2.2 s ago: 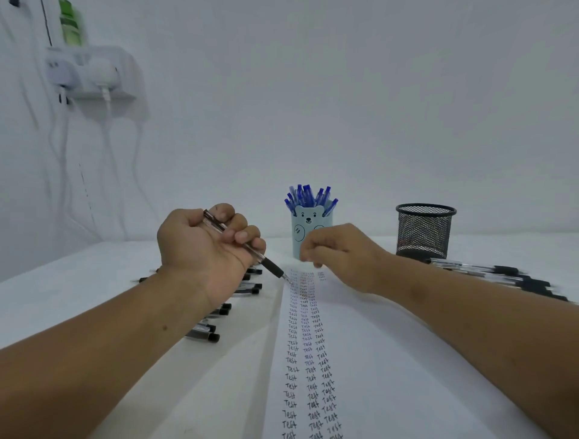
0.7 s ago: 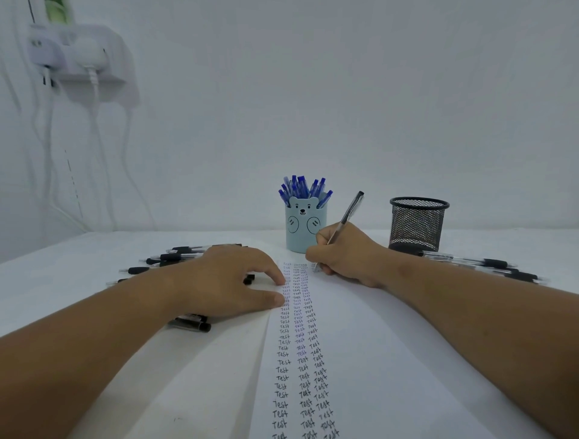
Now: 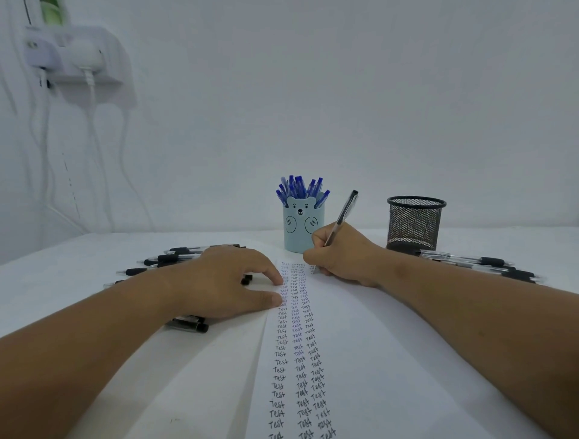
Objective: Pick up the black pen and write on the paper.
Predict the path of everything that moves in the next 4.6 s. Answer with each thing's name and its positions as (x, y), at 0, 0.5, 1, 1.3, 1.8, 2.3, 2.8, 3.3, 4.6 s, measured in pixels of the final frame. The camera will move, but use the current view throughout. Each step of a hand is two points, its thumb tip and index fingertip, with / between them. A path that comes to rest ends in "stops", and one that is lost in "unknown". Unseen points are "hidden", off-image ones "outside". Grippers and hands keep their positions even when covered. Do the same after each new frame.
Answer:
clear pen with black grip: (337, 229) (336, 229) (336, 227) (345, 223) (321, 203) (337, 197) (462, 260) hidden hidden
left hand: (282, 296)/(286, 282) (282, 294)/(286, 281) (282, 295)/(284, 283) (282, 296)/(284, 281) (282, 293)/(284, 279) (278, 283)/(281, 279) (293, 275)/(279, 282) (266, 259)/(271, 264) (184, 183)/(195, 197)
right hand: (310, 257)/(326, 255) (309, 256)/(324, 254) (312, 256)/(328, 253) (308, 231)/(329, 246) (316, 206)/(322, 221) (336, 196)/(336, 214) (454, 261)/(452, 255) (357, 246)/(350, 244) (292, 285)/(298, 277)

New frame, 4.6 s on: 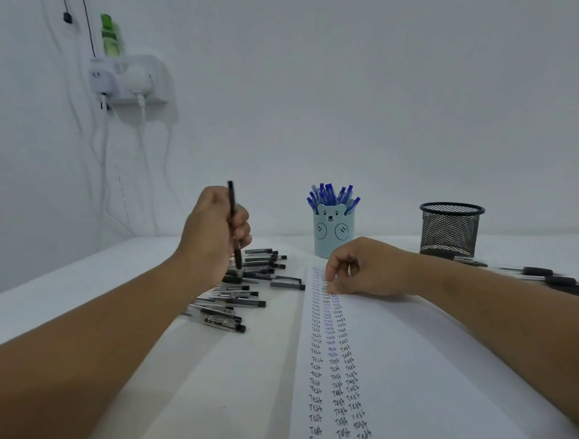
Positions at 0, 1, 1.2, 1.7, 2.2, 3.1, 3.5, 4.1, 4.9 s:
clear pen with black grip: (235, 228) (377, 231) (379, 233) (367, 237) (367, 237) (369, 235) (369, 235) (367, 233) (359, 201)
left hand: (223, 193)/(233, 206) (306, 268)/(311, 251) (306, 285)/(318, 282) (307, 287)/(313, 289) (309, 290)/(312, 289) stops
right hand: (323, 290)/(328, 282) (349, 242)/(350, 250) (337, 249)/(349, 255) (338, 262)/(356, 264) (337, 263)/(356, 263) (343, 264)/(362, 260) (343, 263)/(360, 261) (343, 262)/(358, 263) (360, 205)/(361, 227)

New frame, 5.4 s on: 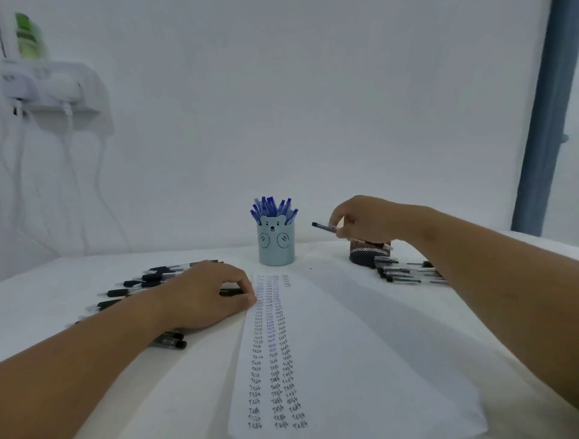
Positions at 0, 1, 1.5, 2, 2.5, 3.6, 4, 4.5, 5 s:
clear pen with black grip: hidden hidden (215, 292) (173, 229) (197, 246) (305, 242) stops
left hand: (256, 295)/(252, 298) (242, 282)/(244, 282) (220, 294)/(219, 289) (156, 195)/(171, 218) (158, 216)/(179, 232) (231, 281)/(249, 289) (256, 276)/(262, 273) (260, 298)/(258, 297) (258, 297)/(258, 297)
right hand: (337, 233)/(334, 234) (297, 275)/(299, 273) (259, 287)/(289, 282) (265, 278)/(289, 282) (257, 256)/(266, 261) (272, 270)/(296, 269) (279, 274)/(294, 274) stops

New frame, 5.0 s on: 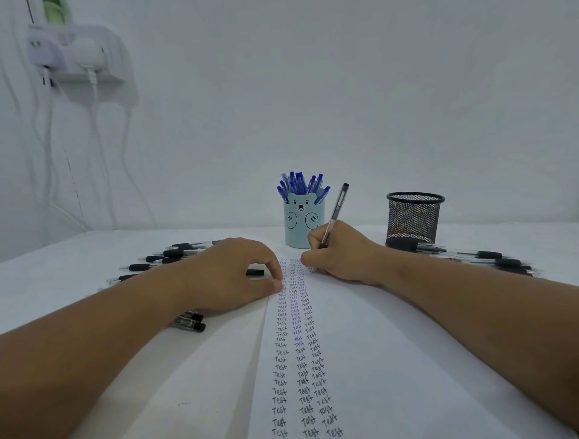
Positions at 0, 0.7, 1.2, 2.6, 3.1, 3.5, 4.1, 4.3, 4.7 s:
clear pen with black grip: (331, 224) (331, 224) (333, 223) (331, 192) (359, 217) (461, 255) hidden hidden hidden
solid dark green-black pen: (251, 272) (251, 272) (251, 272) (251, 272) (251, 272) (251, 272) (251, 272) (251, 272) (234, 271)
left hand: (282, 281)/(281, 280) (283, 281)/(282, 280) (282, 280)/(281, 280) (280, 282)/(282, 279) (282, 267)/(274, 280) (288, 275)/(275, 284) (274, 258)/(272, 261) (243, 259)/(247, 256) (237, 269)/(237, 268)
right hand: (308, 259)/(324, 258) (310, 258)/(327, 257) (311, 256)/(330, 254) (326, 197)/(334, 208) (358, 228)/(355, 217) (473, 256)/(453, 253) (366, 251)/(364, 252) (294, 263)/(317, 265) (281, 269)/(308, 267)

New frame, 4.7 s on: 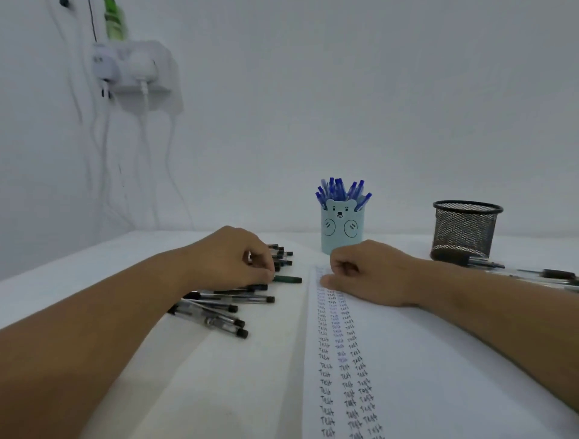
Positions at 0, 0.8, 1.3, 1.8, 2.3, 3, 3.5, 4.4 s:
solid dark green-black pen: (274, 279) (311, 218) (386, 234) (373, 239) (373, 239) (380, 221) (443, 230) hidden
left hand: (275, 276)/(276, 276) (305, 220)/(308, 221) (321, 295)/(320, 285) (320, 294)/(320, 285) (320, 295)/(322, 285) (318, 293)/(326, 294) (431, 228)/(445, 212) unknown
right hand: (320, 279)/(347, 278) (324, 249)/(330, 254) (335, 256)/(368, 258) (344, 269)/(364, 266) (342, 269)/(364, 268) (339, 219)/(359, 246) (450, 241)/(472, 269) unknown

